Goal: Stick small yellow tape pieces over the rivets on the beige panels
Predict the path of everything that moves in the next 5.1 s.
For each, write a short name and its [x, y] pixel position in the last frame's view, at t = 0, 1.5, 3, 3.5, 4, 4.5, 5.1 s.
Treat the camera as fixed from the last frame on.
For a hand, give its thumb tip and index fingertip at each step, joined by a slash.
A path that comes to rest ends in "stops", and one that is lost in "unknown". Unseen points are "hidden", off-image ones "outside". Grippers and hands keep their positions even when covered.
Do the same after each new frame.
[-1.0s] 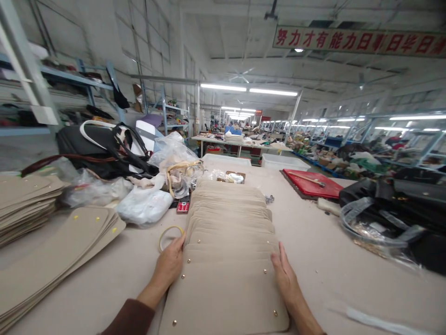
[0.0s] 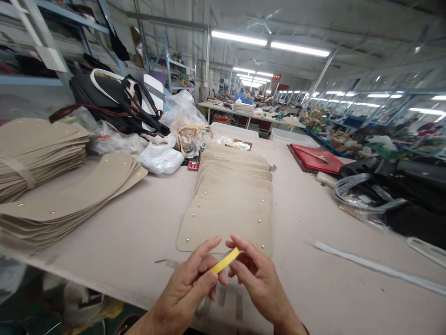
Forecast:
yellow tape roll: [224, 262] [225, 266] hidden hidden hidden [232, 229] [231, 230]
left hand: [212, 273]/[217, 241] [232, 294]/[243, 267] unknown
right hand: [234, 261]/[231, 238] [253, 283]/[252, 279] unknown

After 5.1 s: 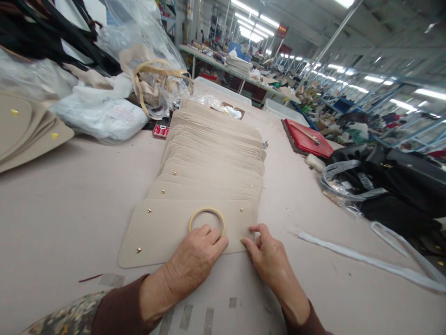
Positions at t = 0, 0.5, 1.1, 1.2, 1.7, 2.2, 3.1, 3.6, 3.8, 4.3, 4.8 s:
yellow tape roll: [207, 224] [207, 226] [213, 242] [213, 246] [208, 255] [213, 240] [208, 232] [208, 231] [208, 234] [211, 258] [209, 260]
beige riveted panel: [187, 232] [187, 232] [179, 243] [178, 243] [178, 243] [178, 243] [178, 243] [177, 243] [173, 256] [169, 273] [169, 273]
small yellow tape piece: [242, 240] [242, 241] [239, 263] [233, 270] stops
small yellow tape piece: hidden hidden hidden hidden hidden [235, 239] [237, 226] [234, 223] hidden hidden hidden
left hand: [218, 248]/[219, 251] [218, 247]/[219, 253] [222, 259]/[237, 244] [222, 264]/[237, 240] [219, 277]/[229, 267] [225, 258]/[229, 270] [223, 256]/[222, 258] [220, 252]/[221, 257] [220, 252]/[230, 252] [223, 279]/[235, 254] [227, 287]/[227, 295]
right hand: [248, 239]/[248, 237] [247, 242]/[244, 245] [244, 261]/[242, 263] [247, 263]/[242, 256] [238, 278]/[228, 285] [237, 239]/[238, 246] [240, 226]/[242, 225] [236, 224]/[232, 229] [235, 238]/[235, 248] [239, 281]/[227, 280] [238, 280]/[234, 280]

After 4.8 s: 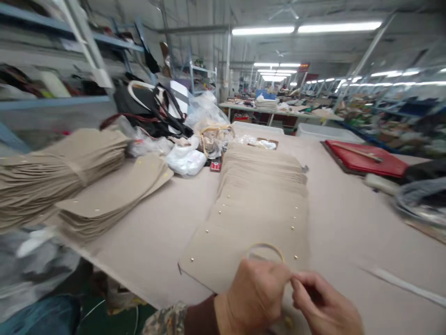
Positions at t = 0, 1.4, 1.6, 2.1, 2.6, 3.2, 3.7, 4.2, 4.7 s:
yellow tape roll: [265, 262] [257, 241] [257, 241] [261, 238] [275, 253] [276, 248] [263, 241] [260, 241] [257, 245]
beige riveted panel: [240, 270] [240, 270] [240, 270] [233, 282] [230, 282] stops
beige riveted panel: [251, 237] [251, 237] [245, 226] [247, 243] [246, 244] stops
small yellow tape piece: hidden hidden hidden hidden hidden [300, 259] [295, 250] [296, 251] [292, 248]
left hand: [284, 287]/[285, 294] [270, 258]/[271, 261] [269, 258]/[272, 262] [275, 254]/[279, 259] [291, 272]/[298, 249] [291, 266]/[292, 277] [278, 262]/[277, 265] [272, 259]/[274, 264] [267, 258]/[274, 266]
right hand: [294, 284]/[291, 288] [302, 261]/[298, 265] [296, 256]/[294, 261] [300, 285]/[299, 294] [302, 274]/[294, 269] [300, 256]/[299, 265] [298, 251]/[296, 258] [303, 249]/[301, 250] [297, 251]/[293, 256]

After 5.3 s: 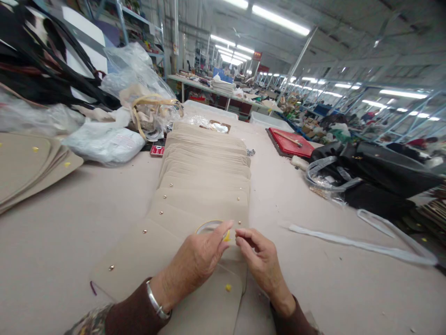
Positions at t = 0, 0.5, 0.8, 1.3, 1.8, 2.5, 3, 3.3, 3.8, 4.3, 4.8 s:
yellow tape roll: [213, 234] [213, 235] [217, 222] [216, 217] [212, 217] [212, 212] [211, 213] [215, 215] [218, 222] [219, 219] [212, 215]
beige riveted panel: [199, 214] [199, 214] [199, 214] [199, 214] [199, 214] [191, 219] [191, 222] stops
left hand: [227, 244]/[232, 223] [226, 244]/[227, 251] [231, 231]/[231, 240] [228, 233]/[226, 235] [225, 229]/[225, 232] [220, 222]/[226, 223] [223, 221]/[229, 214] [226, 224]/[234, 206] [231, 234]/[234, 232] [231, 228]/[230, 234] [222, 229]/[223, 232]
right hand: [239, 239]/[233, 235] [240, 245]/[232, 249] [237, 227]/[237, 233] [239, 220]/[240, 226] [242, 221]/[245, 221] [236, 237]/[239, 246] [237, 235]/[232, 238] [235, 239]/[233, 247] [241, 233]/[235, 237] [240, 218]/[240, 225] [235, 216]/[234, 222]

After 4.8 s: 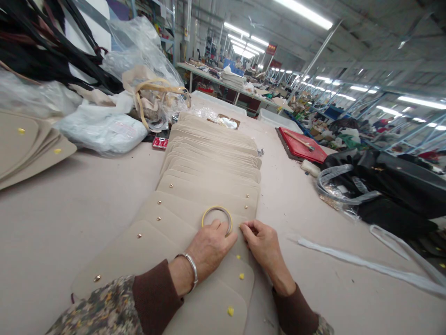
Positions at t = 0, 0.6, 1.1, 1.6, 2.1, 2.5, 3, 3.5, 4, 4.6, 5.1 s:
yellow tape roll: [217, 221] [216, 221] [209, 223] [222, 231] [221, 236] [214, 220] [214, 219] [213, 220] [222, 221] [229, 233] [224, 226]
beige riveted panel: [193, 228] [193, 228] [187, 233] [187, 235] [187, 235] [187, 235] [187, 235] [187, 235] [183, 240] stops
beige riveted panel: [204, 202] [204, 202] [204, 202] [204, 202] [204, 202] [204, 202] [204, 202] [200, 208] [201, 217] stops
left hand: [228, 239]/[228, 242] [226, 239]/[228, 242] [221, 236]/[226, 240] [235, 245]/[244, 227] [238, 245]/[234, 253] [226, 233]/[226, 238] [222, 235]/[225, 238] [222, 233]/[225, 236] [231, 234]/[237, 235] [243, 249]/[246, 244] [240, 242]/[237, 251]
right hand: [243, 225]/[241, 231] [246, 228]/[243, 232] [239, 240]/[239, 249] [247, 244]/[238, 241] [247, 252]/[240, 254] [251, 233]/[250, 239] [244, 232]/[243, 240] [247, 236]/[243, 240] [246, 252]/[244, 259] [251, 250]/[243, 253] [243, 237]/[244, 243]

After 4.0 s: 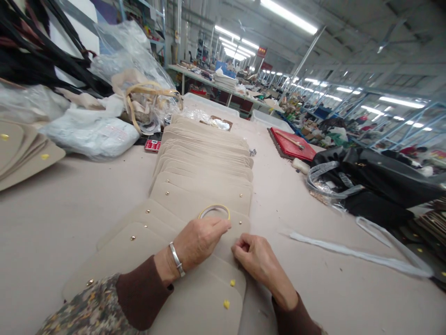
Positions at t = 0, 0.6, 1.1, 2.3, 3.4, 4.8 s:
yellow tape roll: [215, 220] [222, 230] [217, 224] [209, 217] [214, 221] [212, 210]
left hand: [223, 231]/[230, 231] [235, 244]/[238, 239] [232, 238]/[230, 247] [219, 231]/[221, 235] [229, 234]/[237, 214] [223, 224]/[223, 227]
right hand: [240, 248]/[238, 255] [243, 245]/[236, 248] [236, 233]/[236, 239] [244, 221]/[245, 220] [238, 234]/[233, 227] [239, 218]/[236, 223]

